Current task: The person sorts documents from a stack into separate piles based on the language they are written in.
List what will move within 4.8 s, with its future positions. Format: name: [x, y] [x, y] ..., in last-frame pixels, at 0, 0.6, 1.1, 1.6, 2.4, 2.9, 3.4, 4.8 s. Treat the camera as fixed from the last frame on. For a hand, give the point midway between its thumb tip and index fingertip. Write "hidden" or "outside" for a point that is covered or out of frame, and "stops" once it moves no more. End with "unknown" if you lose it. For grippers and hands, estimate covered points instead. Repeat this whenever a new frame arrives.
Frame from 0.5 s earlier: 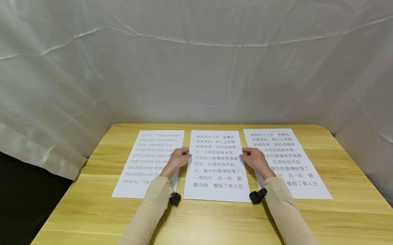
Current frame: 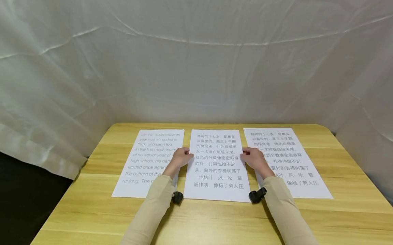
white sheet with Chinese text: [217, 163] [217, 162] [217, 161] [217, 161] [218, 156] [227, 155] [239, 155] [274, 157]
left hand: [193, 156] [192, 151] [192, 150] [191, 150] [190, 146] [198, 145] [211, 144] [245, 146]
right hand: [243, 151] [242, 153] [242, 150] [243, 150] [247, 145] [255, 143] [267, 143] [302, 145]

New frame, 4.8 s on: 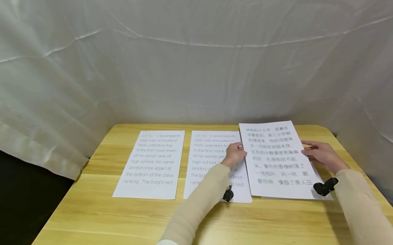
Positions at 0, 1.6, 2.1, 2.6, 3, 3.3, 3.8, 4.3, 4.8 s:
white sheet with Chinese text: [274, 158] [281, 161] stops
left hand: [245, 148] [255, 155] [248, 147] [234, 143] [214, 142] [203, 142] [193, 147] [190, 147] [189, 154]
right hand: [302, 146] [308, 150] [308, 148] [293, 144] [271, 143] [258, 144] [247, 147] [244, 149] [243, 151]

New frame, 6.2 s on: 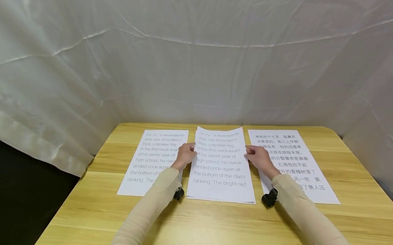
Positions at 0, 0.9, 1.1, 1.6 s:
white sheet with English text: [221, 163] [225, 156] [225, 155] [218, 154]
left hand: [196, 148] [198, 142] [197, 141] [192, 140]
right hand: [246, 150] [253, 145] [253, 144] [248, 142]

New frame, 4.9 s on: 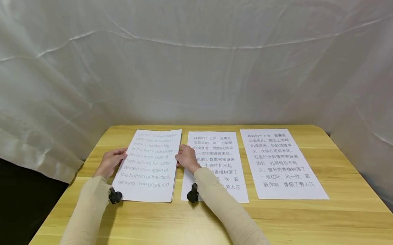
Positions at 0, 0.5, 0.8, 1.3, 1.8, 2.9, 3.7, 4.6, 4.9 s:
left hand: [129, 151] [129, 152] [126, 152] [130, 149] [155, 147] [188, 153] [188, 158] [190, 156] [187, 153]
right hand: [180, 151] [180, 157] [183, 157] [188, 151] [206, 150] [239, 152] [239, 159] [238, 153] [238, 152]

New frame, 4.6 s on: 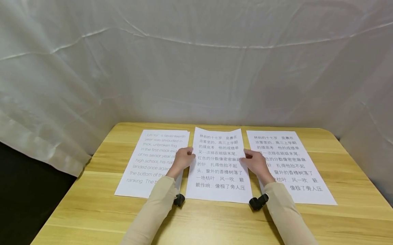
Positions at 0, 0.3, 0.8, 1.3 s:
white sheet with Chinese text: [219, 163] [218, 163] [216, 158] [219, 153]
left hand: [195, 155] [193, 152] [190, 148] [192, 143]
right hand: [244, 154] [244, 153] [244, 148] [247, 144]

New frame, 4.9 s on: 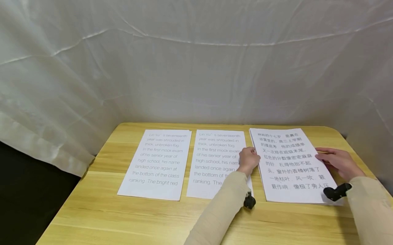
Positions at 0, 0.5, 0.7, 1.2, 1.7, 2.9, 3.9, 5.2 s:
left hand: [258, 153] [256, 152] [252, 148] [229, 144] [206, 145] [194, 154] [197, 153] [197, 147]
right hand: [317, 152] [319, 152] [320, 152] [307, 148] [277, 147] [248, 156] [248, 152] [252, 148]

